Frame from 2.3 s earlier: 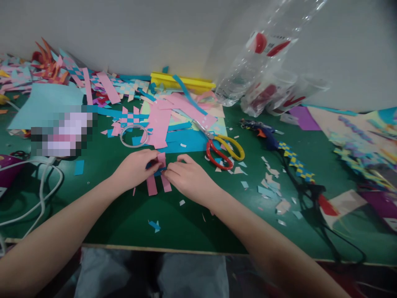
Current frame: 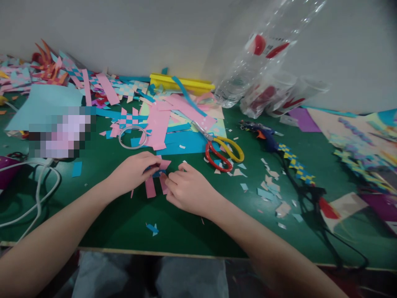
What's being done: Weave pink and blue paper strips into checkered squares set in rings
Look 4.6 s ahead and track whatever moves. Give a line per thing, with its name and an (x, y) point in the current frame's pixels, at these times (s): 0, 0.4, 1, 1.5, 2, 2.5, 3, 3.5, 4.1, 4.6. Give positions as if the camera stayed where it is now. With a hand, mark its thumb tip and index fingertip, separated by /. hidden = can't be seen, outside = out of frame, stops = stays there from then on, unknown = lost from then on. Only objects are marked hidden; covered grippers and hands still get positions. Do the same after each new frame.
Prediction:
left hand: (157, 168)/(163, 166) (156, 174)/(164, 167) (163, 183)/(170, 160) (167, 185)/(172, 161) (168, 187)/(171, 164) (169, 187)/(171, 166) (169, 187)/(169, 168) (168, 187)/(172, 163) (168, 188)/(173, 162) (167, 189)/(172, 159)
right hand: (167, 186)/(165, 181) (164, 174)/(162, 176) stops

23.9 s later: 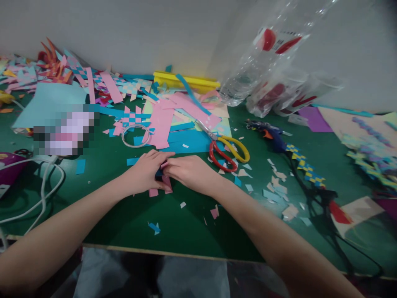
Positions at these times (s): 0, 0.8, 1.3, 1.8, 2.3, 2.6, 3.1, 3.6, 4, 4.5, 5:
pink paper strip: (164, 166) (165, 166) (163, 165) (163, 165) (165, 169) (166, 171) (165, 169) (165, 167) (166, 174) (165, 172) (166, 167)

